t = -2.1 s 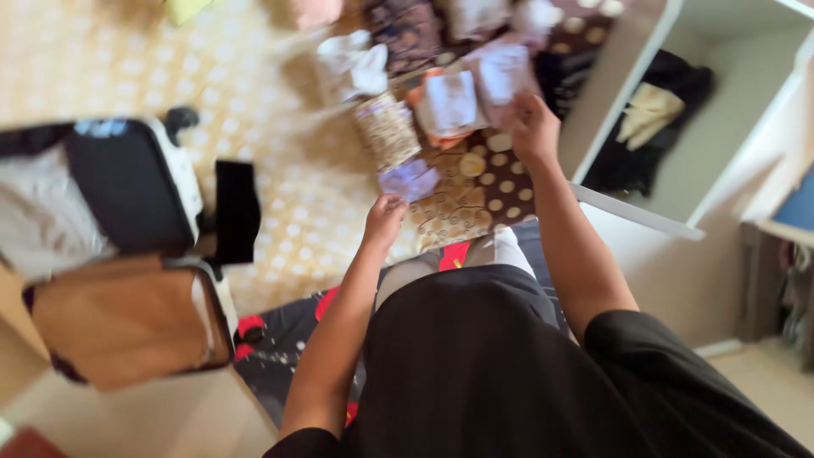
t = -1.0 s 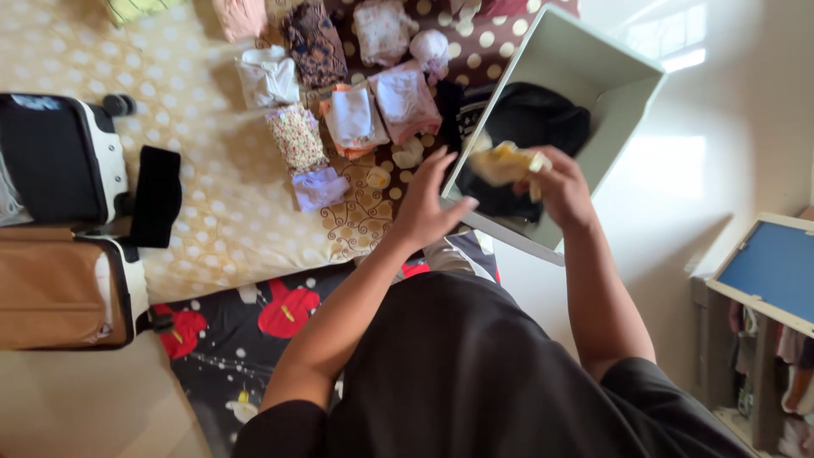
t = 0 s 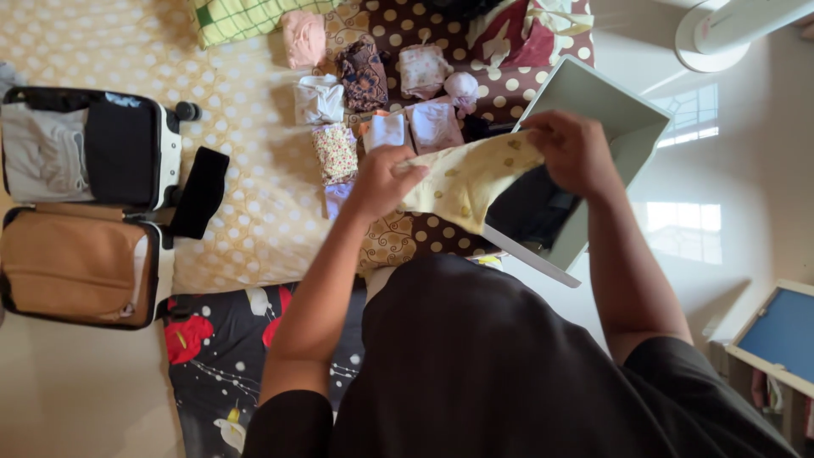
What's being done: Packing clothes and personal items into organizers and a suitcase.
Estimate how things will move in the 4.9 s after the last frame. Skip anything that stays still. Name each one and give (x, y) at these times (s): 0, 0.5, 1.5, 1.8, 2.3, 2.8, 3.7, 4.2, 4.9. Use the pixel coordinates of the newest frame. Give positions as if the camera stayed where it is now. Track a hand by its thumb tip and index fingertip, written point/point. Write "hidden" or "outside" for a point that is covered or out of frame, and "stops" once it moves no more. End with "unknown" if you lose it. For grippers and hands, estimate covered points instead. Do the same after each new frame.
pale yellow patterned cloth: (468, 178) (426, 179) (416, 152) (409, 180) (417, 176) (435, 171) (402, 144) (358, 146) (313, 142)
left hand: (425, 166)/(415, 166) (374, 171)/(369, 168) (395, 162)/(379, 109) (377, 182)/(352, 130) (386, 184)/(351, 140) (395, 174)/(382, 151) (391, 134)/(401, 125) (350, 136)/(356, 132) (301, 137)/(323, 123)
right hand: (534, 134)/(530, 122) (498, 162)/(496, 151) (459, 169)/(456, 143) (447, 186)/(435, 154) (453, 183)/(448, 144) (443, 143)/(436, 137) (455, 137)/(454, 110) (381, 136)/(387, 129) (333, 181)/(329, 154)

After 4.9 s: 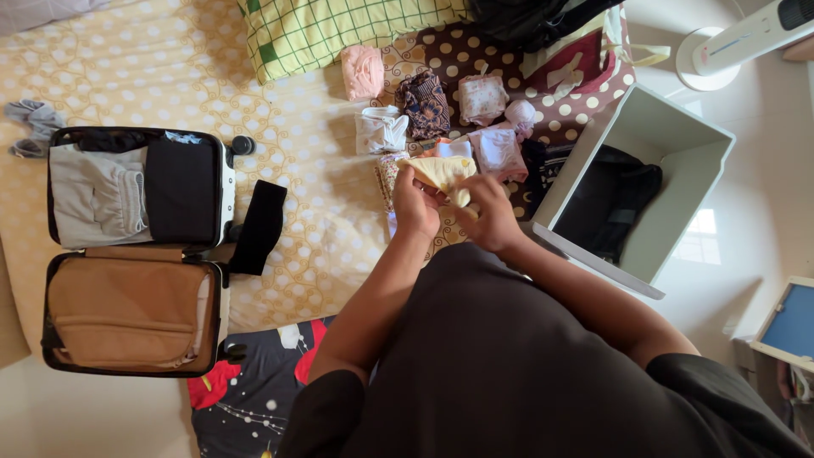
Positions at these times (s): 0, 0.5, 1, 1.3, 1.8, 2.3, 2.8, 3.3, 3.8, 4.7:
pale yellow patterned cloth: (443, 173) (435, 173) (456, 187) (462, 195) (443, 214) (391, 200) (358, 182) (346, 179) (353, 186) (353, 186)
black organizer bag with mesh lid: (608, 201) (608, 201) (608, 201) (608, 201) (608, 201) (608, 201) (608, 201) (608, 201) (608, 191) (584, 177)
left hand: (409, 167)/(429, 153) (398, 153)/(408, 143) (475, 225)/(462, 176) (449, 204)/(465, 190) (450, 218)/(455, 212) (399, 194)/(399, 195) (360, 174)/(357, 182) (370, 183)/(348, 173) (391, 201)/(364, 187) (556, 192)/(532, 174)
right hand: (457, 210)/(459, 183) (455, 189)/(444, 184) (462, 182)/(450, 183) (462, 194)/(463, 195) (447, 233)/(458, 222) (404, 214)/(409, 205) (377, 177)/(376, 171) (454, 188)/(455, 181) (617, 210)/(632, 204) (624, 230)/(631, 214)

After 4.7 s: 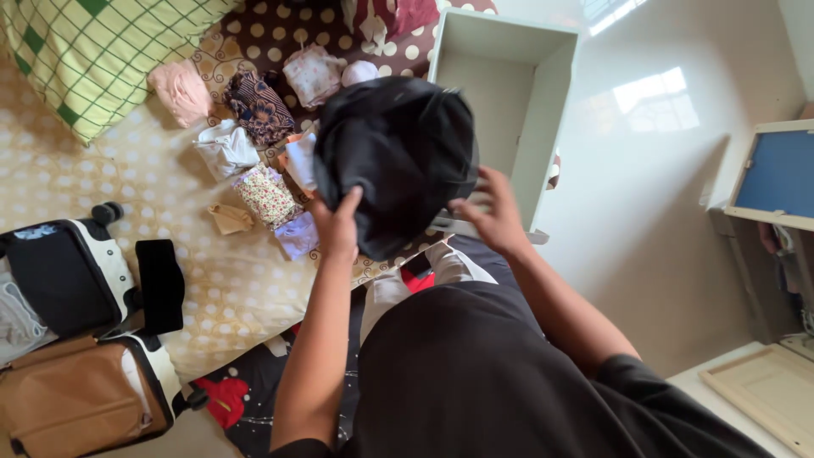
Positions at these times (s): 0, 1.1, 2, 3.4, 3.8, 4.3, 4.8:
grey plastic drawer: (499, 117) (659, 239) outside outside outside hidden hidden
black organizer bag with mesh lid: (394, 159) (491, 326) outside outside outside (730, 346) (452, 411)
left hand: (362, 191)/(341, 174) (433, 345)/(425, 315) outside outside outside (775, 418)/(782, 400) outside
right hand: (458, 201)/(467, 177) (633, 327)/(626, 326) outside outside outside (747, 281)/(749, 266) (494, 354)/(482, 332)

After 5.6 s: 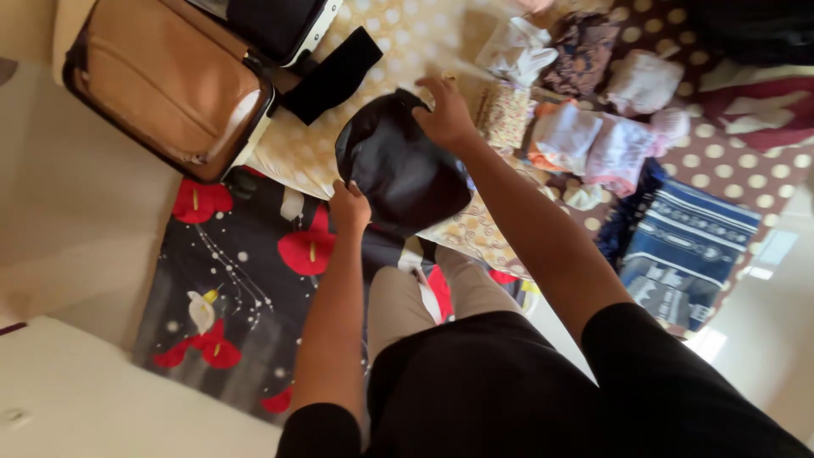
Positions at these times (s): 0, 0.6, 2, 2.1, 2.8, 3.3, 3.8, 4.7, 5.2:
black organizer bag with mesh lid: (402, 163) (401, 142) (399, 128) (393, 130) (397, 113) (395, 104) (380, 107) (405, 122) (402, 126)
folded floral garment: (504, 117) (504, 117) (492, 128) (445, 130) (394, 108) (381, 95) (376, 86) (385, 101) (394, 97)
left hand: (352, 178)/(345, 183) (355, 154)/(346, 126) (403, 121)/(395, 105) (382, 121)/(371, 100) (350, 110)/(344, 95) (353, 118)/(352, 111) (395, 115)/(386, 83) (372, 130)/(370, 132) (367, 100)/(366, 120)
right hand: (419, 112)/(420, 90) (436, 207)/(438, 204) (503, 149)/(499, 141) (460, 142)/(456, 122) (392, 113)/(390, 106) (373, 93)/(379, 89) (409, 81)/(402, 37) (391, 144)/(401, 128) (397, 122)/(414, 112)

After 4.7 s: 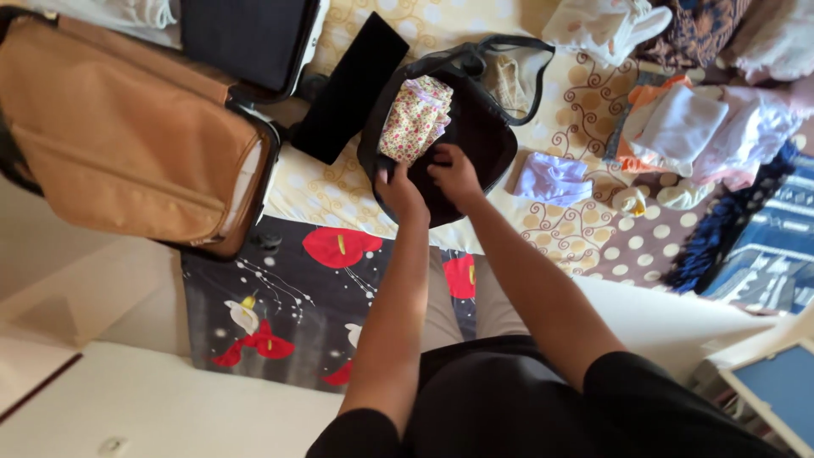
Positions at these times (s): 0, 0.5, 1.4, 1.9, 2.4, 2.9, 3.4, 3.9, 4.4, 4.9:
black organizer bag with mesh lid: (443, 137) (438, 140) (435, 141) (436, 151) (436, 151) (436, 151) (427, 139) stops
folded floral garment: (415, 118) (422, 102) (413, 112) stops
folded pale blue-white garment: (678, 127) (678, 127) (678, 127) (659, 121) (674, 130) (606, 180) (384, 166) (384, 166) (381, 155) (382, 158)
left hand: (405, 162)/(401, 160) (389, 118)/(388, 135) (473, 159)/(428, 139) (646, 141)/(629, 130) (638, 157)/(626, 130) (576, 189)/(578, 172) (367, 160)/(353, 147) (368, 168)/(363, 161) (364, 168)/(359, 165) (403, 180)/(402, 172)
right hand: (429, 169)/(437, 144) (436, 147)/(453, 125) (630, 195)/(640, 182) (659, 135)/(678, 127) (665, 149)/(689, 132) (611, 196)/(612, 162) (391, 173)/(393, 153) (389, 173)/(389, 162) (385, 180)/(391, 173) (541, 184)/(598, 165)

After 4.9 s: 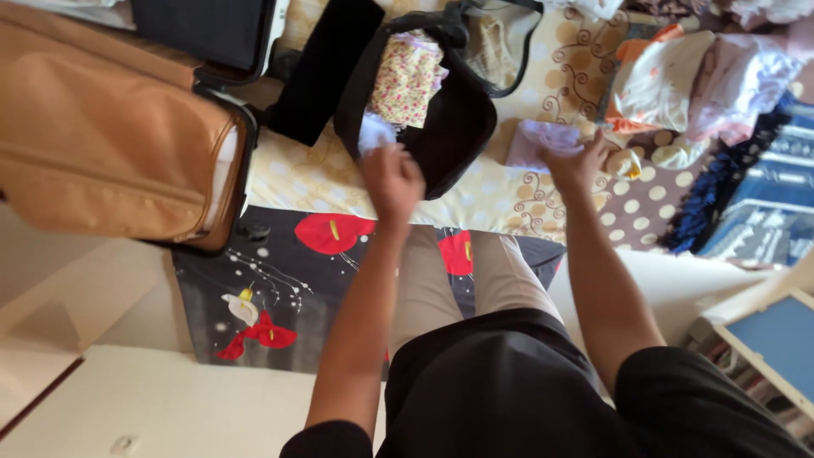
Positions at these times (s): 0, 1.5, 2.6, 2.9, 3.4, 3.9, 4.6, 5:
folded lavender garment: (542, 144) (358, 130) (372, 137) stops
folded white garment with straps: outside outside outside outside (578, 84) (448, 125) (457, 113) (455, 117)
left hand: (401, 155)/(399, 146) (349, 145)/(345, 146) (362, 159)/(354, 157) (417, 174)/(409, 168) (499, 162)/(478, 140) (431, 147)/(420, 142) (395, 85)/(391, 105) (442, 129)/(419, 144)
right hand: (543, 152)/(603, 127) (365, 133)/(371, 121) (507, 121)/(490, 108) outside (589, 103)/(583, 63) (460, 131)/(463, 108) (450, 144)/(431, 113) (524, 131)/(547, 94)

